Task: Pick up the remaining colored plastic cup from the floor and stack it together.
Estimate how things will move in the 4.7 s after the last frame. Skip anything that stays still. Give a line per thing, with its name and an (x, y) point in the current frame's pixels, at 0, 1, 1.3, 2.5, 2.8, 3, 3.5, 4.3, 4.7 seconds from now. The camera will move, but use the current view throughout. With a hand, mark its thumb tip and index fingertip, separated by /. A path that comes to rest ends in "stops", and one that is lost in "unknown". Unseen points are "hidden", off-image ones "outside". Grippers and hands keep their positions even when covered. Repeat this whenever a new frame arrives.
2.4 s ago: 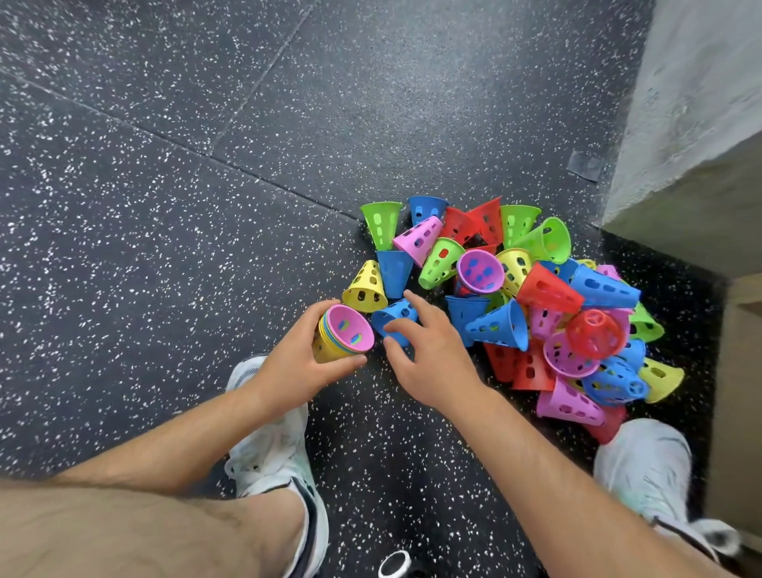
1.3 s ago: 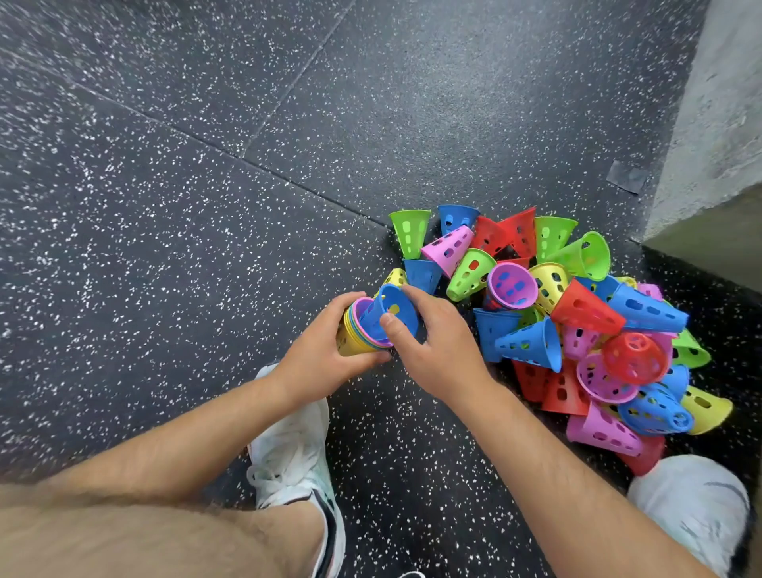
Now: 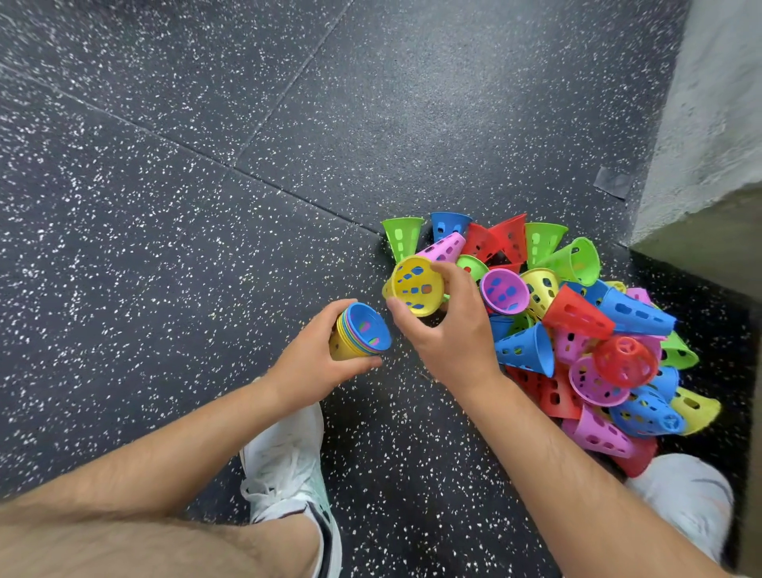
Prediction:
stack of nested colored cups: (357, 333) (428, 318) (428, 319) (381, 294) (373, 296) (375, 296) (378, 301) (386, 304) (365, 305)
yellow perforated cup: (416, 286) (444, 314) (446, 314) hidden hidden hidden hidden hidden hidden
purple perforated cup: (504, 291) (505, 285) (503, 285) (393, 285) (385, 286) (387, 287) (390, 292) (397, 295) hidden
pink perforated cup: (443, 249) (443, 249) (443, 249) (443, 249) (442, 250) (449, 253) (448, 255) (460, 242) (385, 286)
left hand: (381, 362)/(361, 306) (452, 358)/(439, 298) (450, 356)/(438, 297) (401, 326)/(387, 278) (392, 327)/(378, 279) (393, 327)/(381, 279) (396, 332)/(382, 284) (404, 335)/(392, 286) (386, 336)/(373, 287)
right hand: (391, 302)/(429, 267) (488, 311)/(496, 303) (489, 318)/(496, 311) (432, 272)/(421, 271) (425, 277)/(422, 262) (424, 283)/(432, 272) (417, 285)/(426, 262) (435, 248)/(478, 222) (373, 292)/(384, 270)

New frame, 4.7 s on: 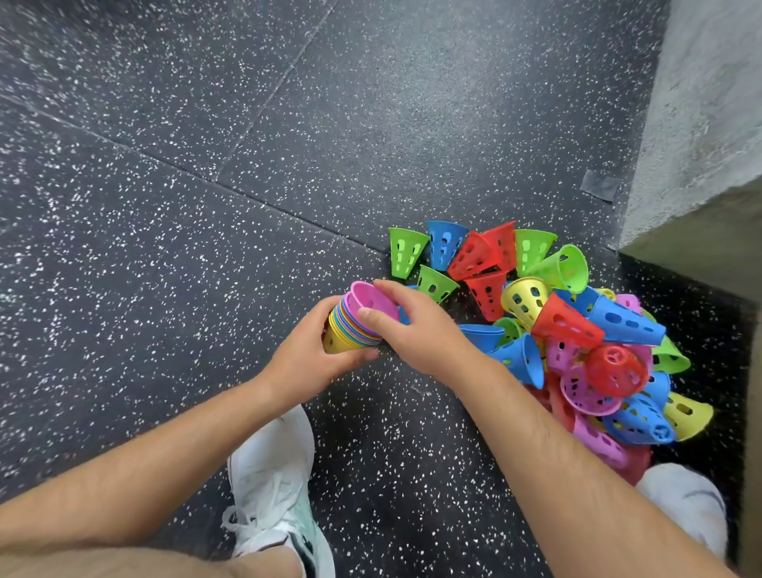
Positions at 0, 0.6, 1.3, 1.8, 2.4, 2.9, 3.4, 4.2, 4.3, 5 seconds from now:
stack of nested colored cups: (352, 323) (335, 347) (344, 342) (365, 319) (366, 311) (375, 287) (375, 271) (371, 266) (372, 267) (377, 273)
pink perforated cup: (371, 303) (342, 339) (353, 332) hidden hidden hidden hidden hidden hidden hidden
blue plastic cup: (396, 301) (388, 312) (379, 320) (377, 312) (377, 304) (382, 280) hidden hidden hidden hidden
green perforated cup: (435, 285) (435, 285) (435, 285) (424, 286) (423, 297) (435, 240) (387, 258) (378, 254) (378, 256) hidden
left hand: (375, 354)/(360, 304) (352, 377)/(330, 327) (368, 370)/(352, 318) (385, 351)/(369, 297) (379, 341)/(367, 291) (389, 319)/(378, 266) (383, 295)/(379, 252) (390, 294)/(372, 249) (390, 295)/(372, 251) (394, 303)/(381, 256)
right hand: (358, 311)/(371, 285) (385, 322)/(392, 300) (378, 321)/(397, 333) (410, 294)/(425, 278) (424, 299)/(435, 287) (440, 260)/(445, 254) (380, 284)/(387, 263) (408, 255)/(415, 246) (414, 261)/(420, 254) (398, 264)/(408, 274)

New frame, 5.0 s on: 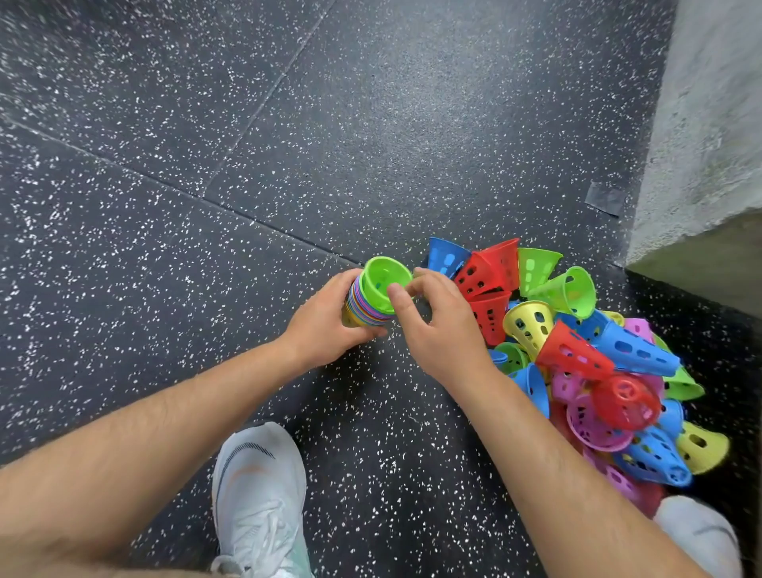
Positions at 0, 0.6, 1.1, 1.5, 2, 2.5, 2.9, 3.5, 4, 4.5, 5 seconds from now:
stack of nested colored cups: (370, 298) (376, 298) (374, 296) (376, 299) (409, 341) (426, 408) (435, 428) (427, 390) (421, 374) (415, 361) (410, 345)
blue perforated cup: (445, 256) (436, 257) (428, 278) (435, 268) (418, 330) (435, 391) (444, 410) hidden hidden hidden hidden
blue perforated cup: (531, 389) (531, 389) (531, 389) (531, 389) (531, 389) (529, 398) (503, 398) (435, 376) (426, 362) (417, 349) hidden
blue perforated cup: (482, 382) (482, 382) (482, 382) (482, 382) (482, 382) (482, 382) (482, 382) (482, 382) (470, 376) (474, 349) (422, 336)
left hand: (389, 330)/(375, 278) (389, 333)/(375, 278) (389, 331)/(374, 277) (390, 334)/(378, 279) (410, 377)/(415, 328) (435, 461)/(440, 392) (439, 481)/(443, 415) (437, 437)/(442, 382) (429, 420)/(419, 361) (417, 402)/(416, 345) (428, 383)/(416, 333)
right hand: (392, 293)/(403, 302) (427, 268)/(447, 232) (428, 293)/(438, 288) (436, 283)/(445, 279) (426, 380)/(450, 339) (528, 404)/(575, 388) (514, 435)/(518, 429) (463, 408)/(463, 375) (473, 382)/(477, 352) (475, 368)/(489, 364) (428, 365)/(442, 333)

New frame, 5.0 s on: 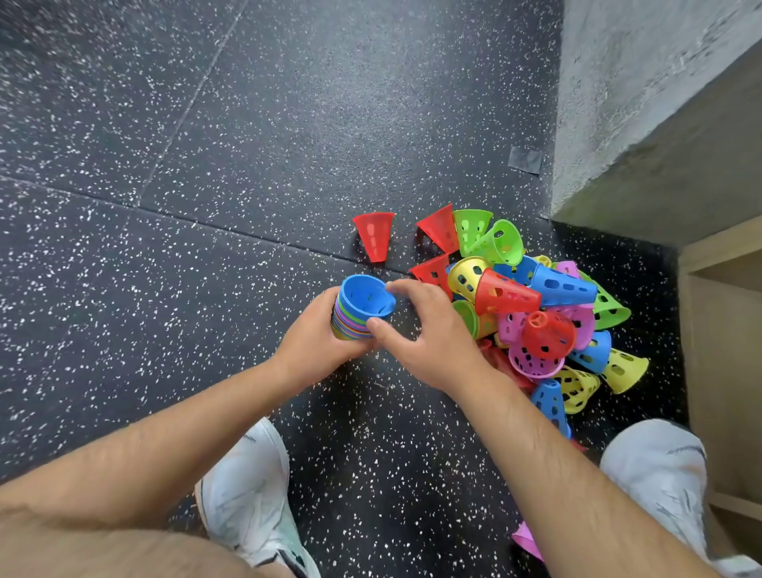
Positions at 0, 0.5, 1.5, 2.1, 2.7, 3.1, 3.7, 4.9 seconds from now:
stack of nested colored cups: (360, 310) (341, 284) (355, 295) (408, 316) (410, 332) (416, 357) (436, 390) (444, 406)
blue perforated cup: (367, 298) (346, 273) (365, 288) hidden hidden hidden hidden hidden
red perforated cup: (374, 235) (374, 235) (385, 256) (422, 307) (424, 323) (423, 346) hidden hidden
red perforated cup: (505, 294) (505, 294) (505, 294) (484, 293) (490, 290) (463, 334) (444, 381) (449, 383)
blue perforated cup: (550, 405) (550, 405) (550, 405) (550, 405) (550, 405) (550, 405) (546, 405) (493, 418)
left hand: (380, 340)/(365, 300) (362, 315)/(343, 275) (367, 326)/(353, 275) (418, 360)/(410, 304) (420, 379)/(412, 322) (431, 402)/(426, 345) (439, 441)/(440, 374) (450, 454)/(453, 380)
right hand: (375, 322)/(386, 293) (377, 261)/(377, 238) (398, 276)/(400, 264) (486, 309)/(483, 265) (493, 305)/(496, 272) (449, 348)/(490, 305) (507, 401)/(550, 377) (488, 431)/(512, 392)

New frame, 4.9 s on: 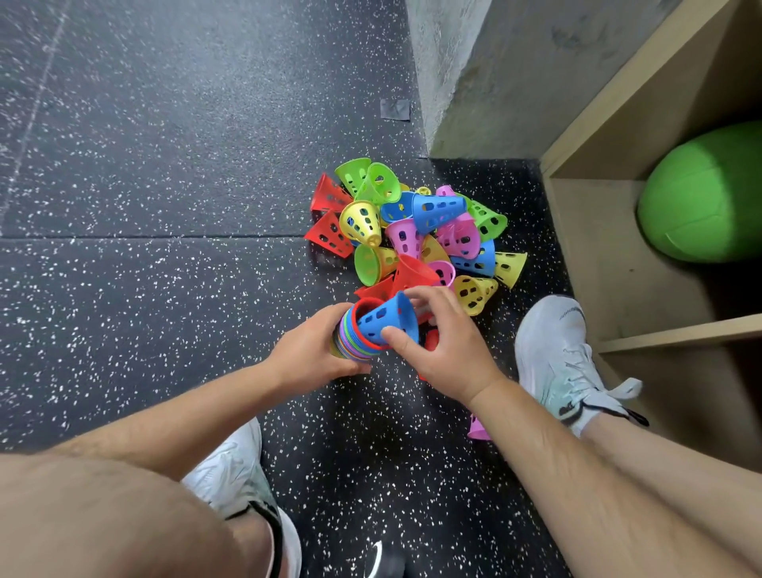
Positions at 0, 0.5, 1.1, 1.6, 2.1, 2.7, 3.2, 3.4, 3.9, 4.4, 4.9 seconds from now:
stack of nested colored cups: (360, 333) (364, 342) (365, 343) (365, 342) (364, 340) (369, 347) (378, 362) (377, 362) (366, 344) (364, 350) (354, 316)
blue perforated cup: (389, 321) (376, 335) (379, 337) (378, 336) (379, 332) hidden hidden hidden hidden hidden hidden
red perforated cup: (430, 342) (446, 367) (483, 342) (460, 333) (416, 312) (392, 348) (409, 380) (410, 381) (390, 350) hidden hidden
pink perforated cup: (479, 428) (479, 428) (479, 428) (479, 428) (479, 428) (479, 428) (488, 418) (477, 414) (464, 338) (385, 344) (365, 304)
left hand: (372, 370)/(365, 310) (365, 379)/(362, 319) (368, 380)/(365, 319) (368, 378)/(364, 317) (368, 378)/(364, 317) (368, 383)/(368, 322) (370, 398)/(377, 335) (369, 399)/(376, 336) (370, 386)/(365, 327) (369, 386)/(364, 326) (359, 354)/(351, 302)
right hand: (389, 333)/(404, 297) (425, 376)/(428, 357) (467, 366)/(472, 335) (480, 323)/(472, 307) (434, 303)/(430, 282) (397, 348)/(403, 319) (462, 438)/(481, 392) (453, 427)/(465, 393) (433, 348)/(478, 317) (364, 348)/(392, 300) (406, 273)/(427, 252)

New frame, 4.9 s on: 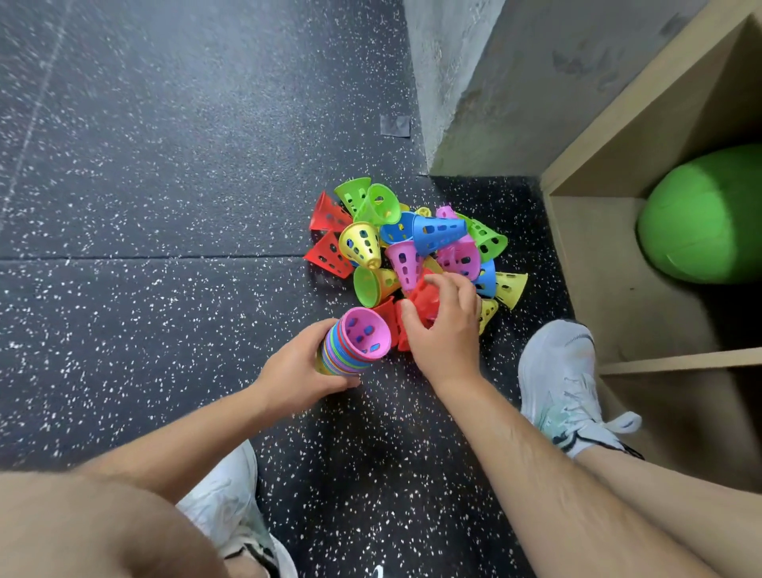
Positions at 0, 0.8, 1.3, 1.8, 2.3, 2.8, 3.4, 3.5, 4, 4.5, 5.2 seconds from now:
stack of nested colored cups: (352, 342) (334, 306) (321, 300) (314, 285) (314, 285) (312, 292) (326, 297) (326, 299) (327, 303) (321, 300) (330, 305)
pink perforated cup: (364, 334) (323, 270) hidden hidden hidden hidden hidden hidden hidden hidden hidden
red perforated cup: (423, 300) (400, 258) (333, 282) (327, 275) (328, 275) (322, 278) hidden hidden hidden hidden hidden
yellow perforated cup: (361, 244) (361, 244) (361, 244) (354, 245) (365, 244) (343, 255) (344, 287) (346, 290) (348, 293) hidden hidden
red perforated cup: (386, 315) (386, 315) (386, 315) (386, 315) (386, 315) (386, 315) (378, 322) (378, 324) (405, 273) (336, 288) (349, 298)
left hand: (358, 382)/(350, 328) (346, 342)/(332, 291) (339, 329)/(323, 284) (324, 318)/(309, 273) (324, 319)/(309, 275) (328, 323)/(312, 276) (329, 332)/(318, 278) (328, 334)/(318, 279) (327, 335)/(319, 280) (328, 333)/(315, 279) (328, 339)/(323, 284)
right hand: (406, 301)/(427, 279) (410, 264)/(404, 266) (331, 286)/(338, 258) (346, 260)/(357, 214) (357, 250)/(370, 215) (326, 269)/(360, 247) (375, 320)/(376, 298) (376, 321)/(379, 300) (416, 273)/(410, 274) (333, 312)/(333, 304) (408, 320)/(424, 340)

